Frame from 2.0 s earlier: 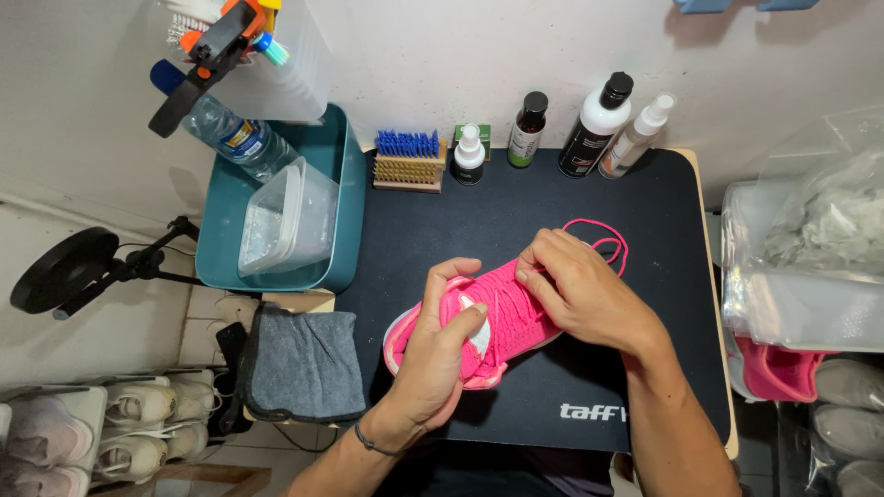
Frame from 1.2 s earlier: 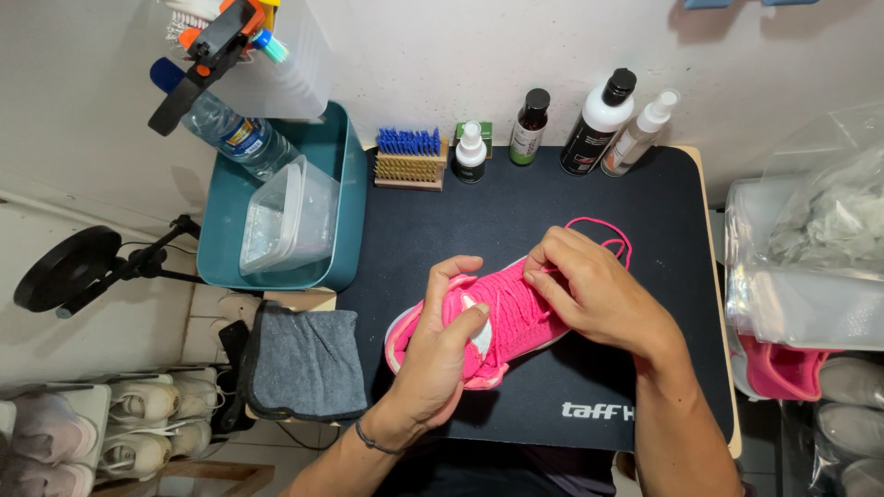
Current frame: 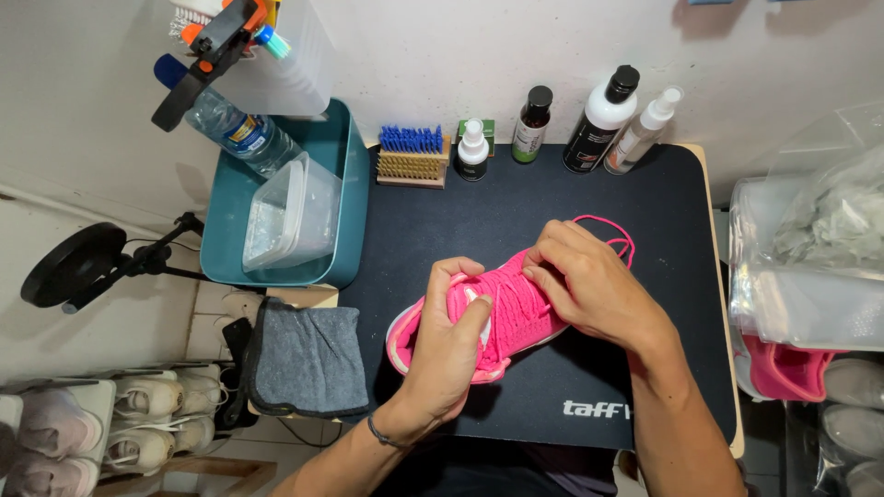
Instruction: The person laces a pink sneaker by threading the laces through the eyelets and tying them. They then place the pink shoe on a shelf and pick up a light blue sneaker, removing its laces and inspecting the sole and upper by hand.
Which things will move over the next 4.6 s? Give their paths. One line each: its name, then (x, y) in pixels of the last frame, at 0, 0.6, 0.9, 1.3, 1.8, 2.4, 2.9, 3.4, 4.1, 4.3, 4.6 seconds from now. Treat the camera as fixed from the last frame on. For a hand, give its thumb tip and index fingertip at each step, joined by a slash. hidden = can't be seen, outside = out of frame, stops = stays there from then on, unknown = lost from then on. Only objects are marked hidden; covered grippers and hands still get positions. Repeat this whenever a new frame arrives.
pink shoelace: (605, 232) (602, 232) (603, 234) (606, 242) (607, 244) (605, 244) (606, 243) (495, 273) (513, 250) (495, 264) (517, 290)
left hand: (489, 299)/(482, 275) (496, 291)/(482, 269) (497, 286)/(467, 256) (497, 290)/(465, 256) (498, 290)/(466, 255) (498, 292)/(466, 256) (500, 304)/(468, 246) (478, 291)/(464, 248) (488, 310)/(462, 255) (474, 322)/(469, 270) (493, 261)/(505, 248)
right hand: (528, 265)/(537, 273) (527, 268)/(539, 277) (525, 275)/(537, 279) (525, 275)/(540, 282) (522, 273)/(535, 281) (522, 283)/(536, 288) (515, 281)/(512, 279) (516, 257)/(506, 249) (534, 246)/(519, 247) (540, 246)/(522, 246) (574, 233)/(555, 230)

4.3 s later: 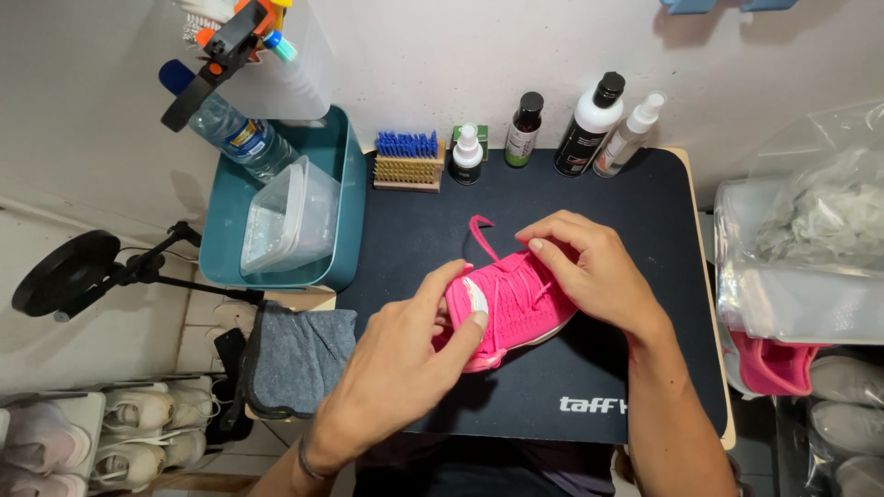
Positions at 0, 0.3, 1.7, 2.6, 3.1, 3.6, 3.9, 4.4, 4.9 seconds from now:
pink shoelace: (493, 255) (515, 280) (510, 264) (485, 251) (502, 269) (498, 257) (467, 254) (488, 263) (507, 273)
left hand: (473, 311)/(468, 263) (491, 252)/(503, 240) (503, 254)/(506, 256) (468, 197)/(470, 215) (497, 262)/(496, 258) (495, 234)/(494, 251) (454, 198)/(457, 221) (503, 238)/(494, 252) (509, 267)/(498, 268)
right hand: (536, 239)/(518, 241) (568, 228)/(549, 225) (535, 250)/(523, 245) (536, 247)/(521, 243) (536, 237)/(524, 241) (534, 242)/(514, 245) (543, 236)/(520, 244) (536, 235)/(520, 243) (536, 234)/(514, 230)

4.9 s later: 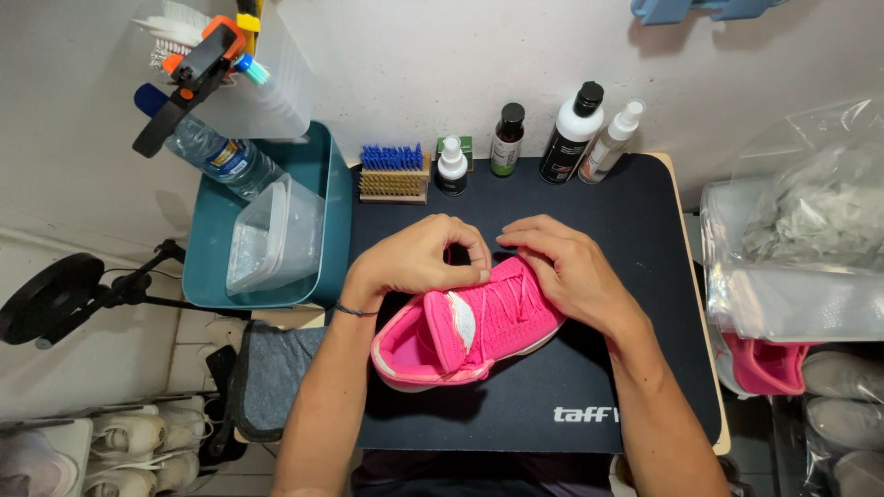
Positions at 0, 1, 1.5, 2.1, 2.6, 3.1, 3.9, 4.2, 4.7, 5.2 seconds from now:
pink shoelace: (492, 287) (484, 285) (464, 266) (496, 253) (498, 247) (512, 247) (507, 289) (500, 246) (528, 227) (516, 226)
left hand: (493, 281)/(482, 282) (471, 225)/(470, 245) (462, 208)/(466, 225) (483, 245)/(477, 249) (481, 252)/(492, 236) (479, 255)/(513, 226) (491, 238)/(508, 229) (495, 236)/(508, 210) (505, 278)/(521, 203) (495, 238)/(504, 218)
right hand: (520, 246)/(498, 243) (508, 265)/(504, 253) (510, 266)/(504, 260) (501, 258)/(496, 263) (511, 251)/(512, 267) (489, 255)/(495, 276) (540, 221)/(544, 214) (489, 255)/(488, 264) (559, 207)/(553, 212) (494, 271)/(497, 291)

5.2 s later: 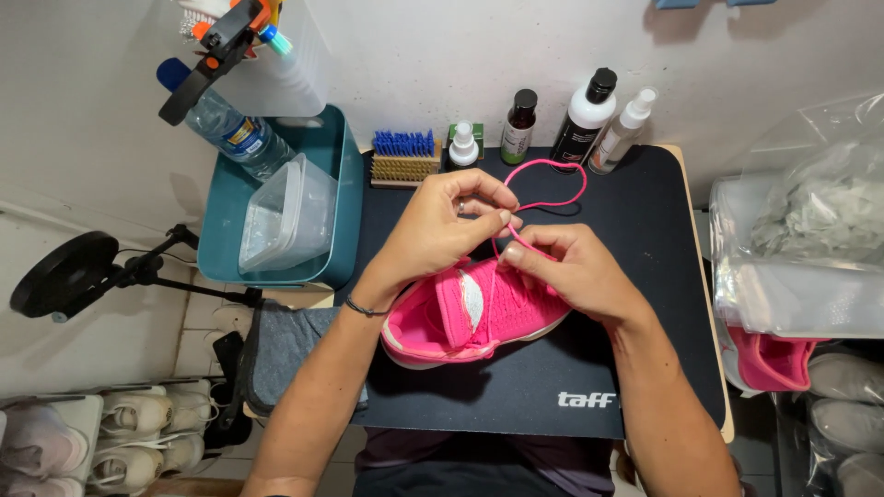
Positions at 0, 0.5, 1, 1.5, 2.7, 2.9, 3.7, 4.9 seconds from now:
pink sneaker: (483, 304) (483, 304) (489, 301) (499, 296) (487, 289) (483, 287) (479, 284) (477, 280)
pink shoelace: (528, 207) (518, 220) (539, 246) (555, 259) (563, 292) (562, 281) (558, 277) (542, 270)
left hand: (507, 219)/(516, 199) (492, 223)/(504, 204) (489, 305)/(446, 292) (521, 320)/(510, 301) (501, 319)/(487, 291) (497, 314)/(478, 289) (498, 306)/(478, 283) (487, 311)/(472, 288)
right hand: (505, 251)/(508, 271) (506, 260)/(500, 264) (527, 284)/(520, 279) (527, 297)/(524, 299) (521, 299)/(528, 292) (515, 292)/(521, 286) (515, 287)/(515, 291) (497, 287)/(499, 288)

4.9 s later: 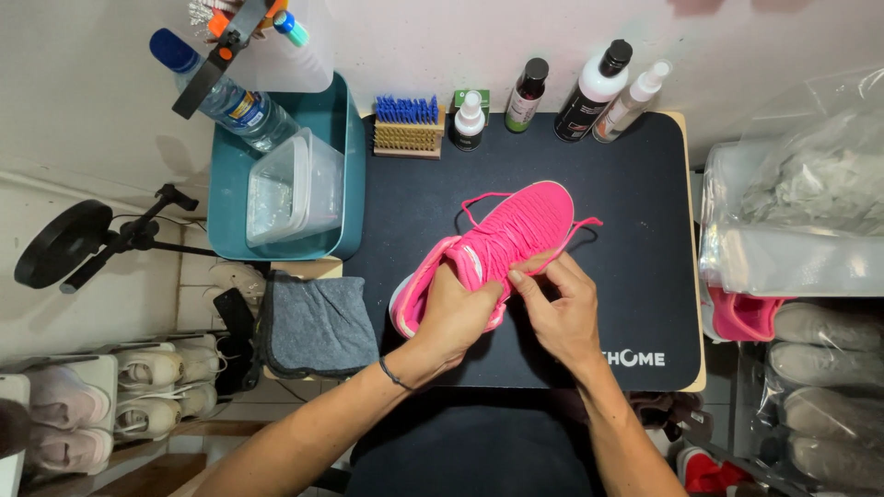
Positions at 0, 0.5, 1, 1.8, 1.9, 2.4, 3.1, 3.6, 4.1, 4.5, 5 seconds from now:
pink shoelace: (552, 254) (518, 253) (511, 267) (576, 206) (577, 208) (538, 237) (538, 239) (547, 227) (510, 225) (553, 247) (545, 253)
left hand: (497, 288)/(481, 263) (496, 258)/(491, 253) (491, 256)/(486, 256) (510, 268)/(499, 260) (504, 258)/(494, 253) (501, 251)/(493, 248) (497, 252)/(489, 251) (498, 252)/(492, 251) (489, 259)/(486, 257) (503, 252)/(498, 251) (488, 257)/(485, 257)
right hand: (510, 270)/(511, 270) (502, 286)/(501, 279) (503, 303)/(500, 301) (603, 223)/(611, 210) (593, 232)/(598, 222) (542, 269)/(560, 282) (535, 272)/(529, 249) (553, 263)/(555, 263) (505, 275)/(507, 275) (570, 253)/(572, 252) (509, 276)/(509, 282)

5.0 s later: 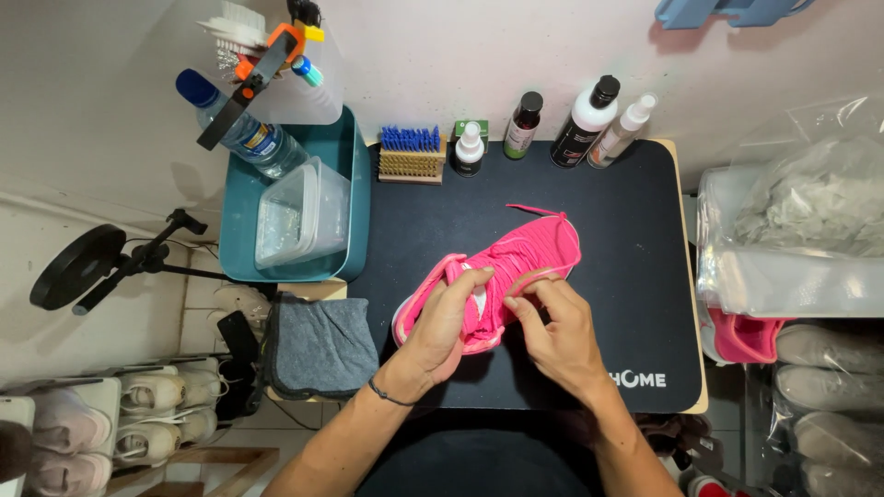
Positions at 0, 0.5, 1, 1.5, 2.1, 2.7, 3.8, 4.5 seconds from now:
pink shoelace: (541, 271) (554, 262) (560, 272) (561, 270) (544, 264) (527, 227) (513, 220) (493, 247)
left hand: (487, 275)/(485, 275) (496, 262)/(492, 263) (496, 266)/(493, 270) (478, 252)/(485, 271) (481, 273)/(483, 279) (464, 300)/(481, 279) (466, 231)/(458, 248) (491, 225)/(488, 228)
right hand: (507, 294)/(507, 299) (491, 323)/(502, 288) (521, 301)/(523, 306) (541, 287)/(537, 302) (549, 259)/(543, 271) (509, 233)/(498, 241) (485, 235)/(489, 229) (537, 302)/(544, 308)

